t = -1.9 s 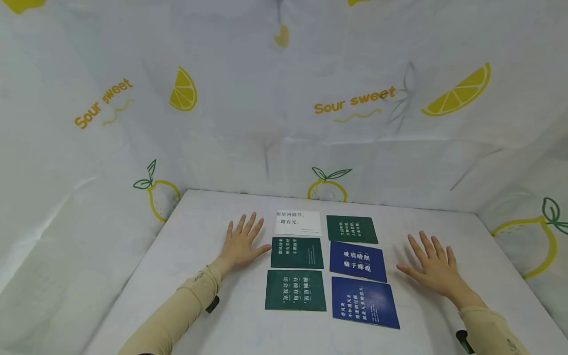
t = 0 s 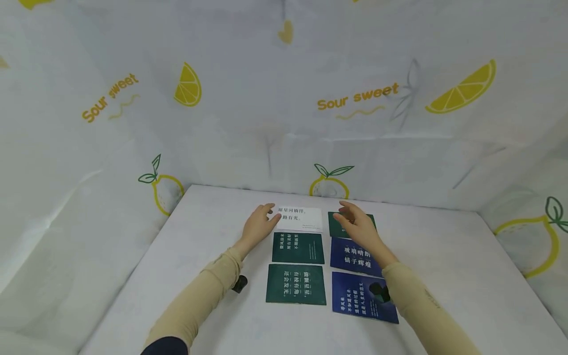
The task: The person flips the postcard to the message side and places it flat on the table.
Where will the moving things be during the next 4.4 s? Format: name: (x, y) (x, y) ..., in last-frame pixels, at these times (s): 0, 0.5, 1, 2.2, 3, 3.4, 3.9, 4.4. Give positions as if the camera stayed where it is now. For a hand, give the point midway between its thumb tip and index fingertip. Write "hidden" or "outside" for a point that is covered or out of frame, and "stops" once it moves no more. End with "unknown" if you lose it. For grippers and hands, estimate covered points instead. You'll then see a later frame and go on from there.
white postcard with black text: (299, 219) (299, 219) (299, 219) (298, 218) (296, 214) (296, 211) (298, 210) (296, 206)
right hand: (345, 209) (330, 209) (324, 217) (328, 221) (326, 217) (328, 216) (328, 213) (325, 208)

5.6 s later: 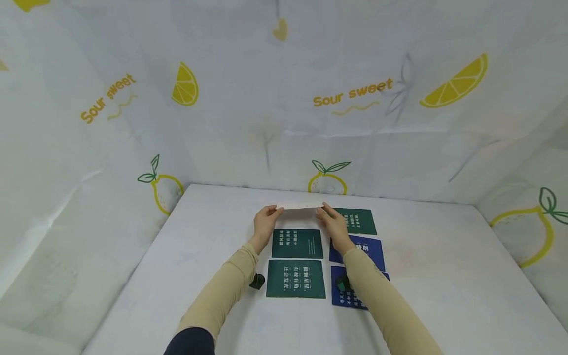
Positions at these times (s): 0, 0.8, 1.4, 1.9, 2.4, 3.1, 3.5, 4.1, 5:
left hand: (286, 207) (283, 210) (282, 214) (284, 218) (284, 220) (284, 221) (284, 221) (283, 220) (299, 211)
right hand: (327, 206) (325, 212) (324, 216) (323, 217) (323, 220) (323, 222) (322, 224) (322, 223) (329, 207)

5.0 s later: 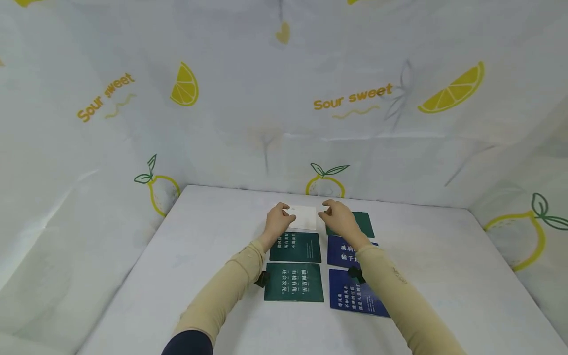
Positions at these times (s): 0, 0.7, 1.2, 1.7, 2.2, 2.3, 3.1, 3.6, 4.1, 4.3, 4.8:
left hand: (298, 213) (331, 214) (337, 220) (337, 222) (337, 222) (338, 221) (331, 222) (331, 219) (330, 216) (330, 212) (331, 210)
right hand: (328, 209) (377, 209) (384, 226) (385, 228) (386, 232) (385, 232) (379, 227) (379, 227) (380, 223) stops

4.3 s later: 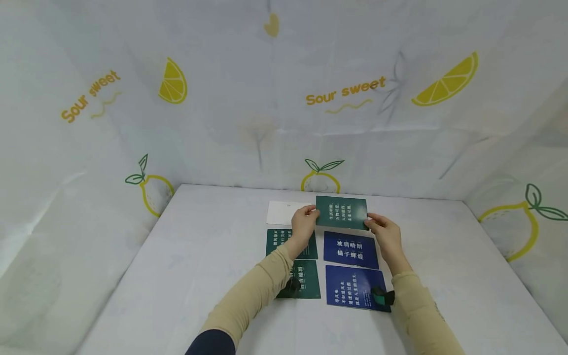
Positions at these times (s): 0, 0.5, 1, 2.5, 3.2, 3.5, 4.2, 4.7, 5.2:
left hand: (325, 209) (326, 207) (327, 205) (327, 216) (328, 220) (328, 222) stops

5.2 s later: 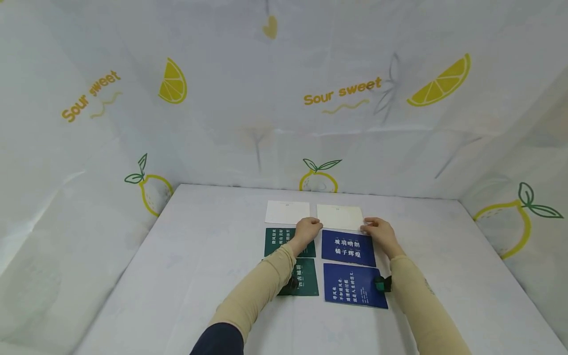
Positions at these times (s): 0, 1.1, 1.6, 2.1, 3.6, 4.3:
left hand: (328, 223) (317, 222) (304, 227) (291, 237) (276, 239) (273, 237)
right hand: (371, 224) (356, 214) (331, 224) (317, 235) (319, 245) (320, 243)

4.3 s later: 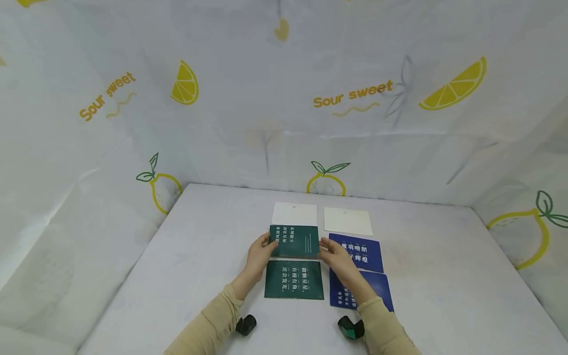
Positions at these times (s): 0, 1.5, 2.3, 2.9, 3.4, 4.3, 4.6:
green postcard with three text lines: (294, 242) (295, 238) (296, 239) (297, 234) stops

